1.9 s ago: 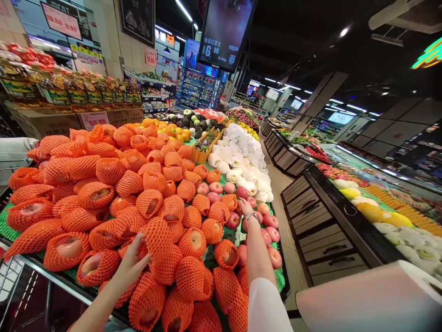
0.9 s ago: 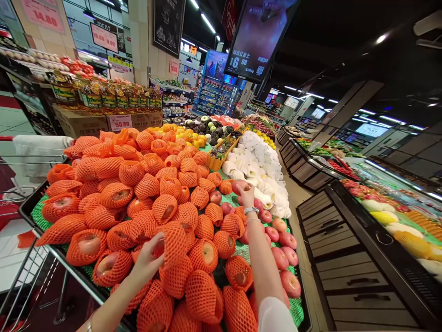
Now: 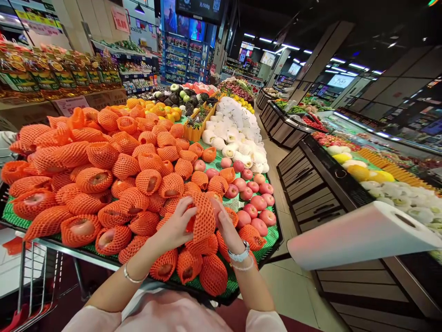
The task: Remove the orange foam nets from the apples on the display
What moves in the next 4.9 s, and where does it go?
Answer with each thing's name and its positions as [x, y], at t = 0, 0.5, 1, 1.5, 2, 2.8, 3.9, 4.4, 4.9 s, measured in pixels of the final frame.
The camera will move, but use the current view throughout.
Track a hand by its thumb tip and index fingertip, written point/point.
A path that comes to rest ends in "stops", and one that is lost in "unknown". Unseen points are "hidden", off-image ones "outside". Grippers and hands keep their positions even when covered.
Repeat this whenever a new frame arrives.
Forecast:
orange foam net: [202, 218] [202, 224] [205, 219] [199, 219] [199, 220] [191, 209] [204, 226] [210, 246] [212, 247]
red apple: [209, 212] [213, 217] [206, 219] [199, 220] [199, 221] [191, 210] [203, 227] [209, 247] [211, 249]
left hand: [191, 225]/[202, 212] [194, 229]/[198, 210] [195, 230]/[196, 208] [195, 228]/[194, 209] [194, 229]/[187, 210] [192, 218]/[179, 206] [195, 223]/[194, 219] [207, 243]/[206, 229] [207, 248]/[207, 229]
right hand: [218, 208]/[209, 197] [227, 223]/[214, 204] [202, 232]/[217, 209] [213, 226]/[211, 209] [215, 218]/[210, 220] [197, 224]/[207, 208] [225, 250]/[219, 254] [224, 225]/[218, 216] [222, 230]/[223, 226]

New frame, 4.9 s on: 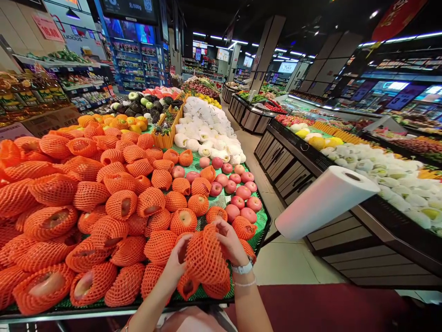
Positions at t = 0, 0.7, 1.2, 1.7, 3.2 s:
orange foam net: [206, 255] [198, 235] [212, 230] [208, 233] [204, 250]
red apple: [205, 257] [198, 238] [212, 232] [209, 233] [204, 250]
left hand: [200, 258]/[197, 238] [188, 239]/[190, 235] [180, 233]/[183, 233] [213, 253]/[197, 220] [197, 262]/[199, 229]

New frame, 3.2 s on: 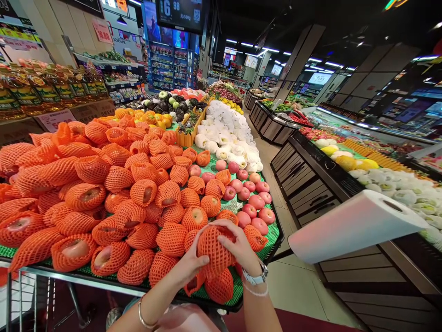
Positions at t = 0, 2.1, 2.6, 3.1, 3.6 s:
orange foam net: [215, 248] [205, 190] stops
red apple: [215, 248] [204, 190] stops
orange foam net: hidden [35, 152] [140, 219] [189, 230] [192, 246]
left hand: [208, 257]/[210, 227] [31, 143]/[32, 143] [131, 216]/[114, 207] [182, 237]/[176, 237] [177, 244]/[178, 236]
right hand: [216, 236]/[210, 225] [230, 210]/[229, 208] [207, 226]/[204, 223] [205, 237]/[209, 230] [216, 247]/[207, 249]

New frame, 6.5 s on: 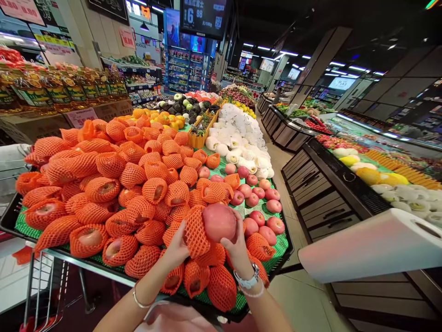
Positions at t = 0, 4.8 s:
orange foam net: [195, 231] [227, 233]
red apple: [219, 223] [224, 238]
left hand: [204, 243]/[198, 216] [208, 247]/[206, 235]
right hand: [222, 240]/[232, 207] [243, 247]/[230, 231]

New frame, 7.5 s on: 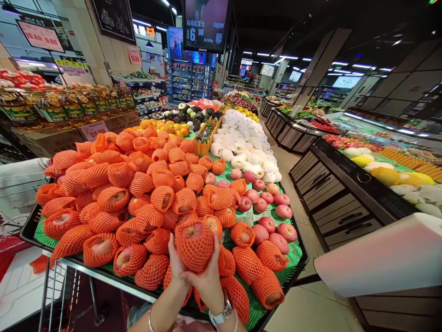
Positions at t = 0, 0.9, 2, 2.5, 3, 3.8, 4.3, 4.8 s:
orange foam net: [194, 244] [182, 204] stops
red apple: [194, 243] [182, 204] stops
orange foam net: [100, 143] hidden [62, 130] [145, 164] [218, 237] [222, 259] [226, 262] [223, 256]
left hand: [173, 234]/[187, 224] [71, 248]/[83, 236] [70, 135]/[74, 135] [143, 169]/[135, 160] [203, 244]/[199, 245] [208, 255]/[202, 258] [215, 262]/[208, 279] [204, 241]/[209, 249]
right hand: [180, 272]/[214, 232] [180, 184]/[186, 180] unknown

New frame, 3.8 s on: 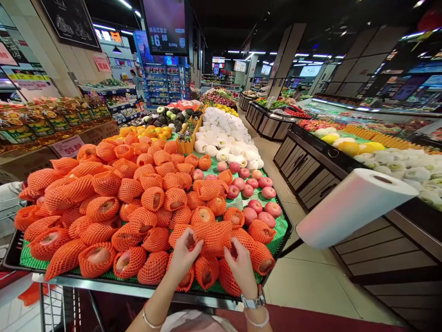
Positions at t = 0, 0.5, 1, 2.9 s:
orange foam net: [213, 237] [216, 239] [213, 234] [165, 220]
left hand: [202, 239]/[197, 243] [208, 243]/[205, 259] [196, 227]/[202, 234] [165, 226]/[171, 220]
right hand: [225, 245]/[224, 245] [238, 236]/[236, 235] [225, 244]/[226, 227] unknown

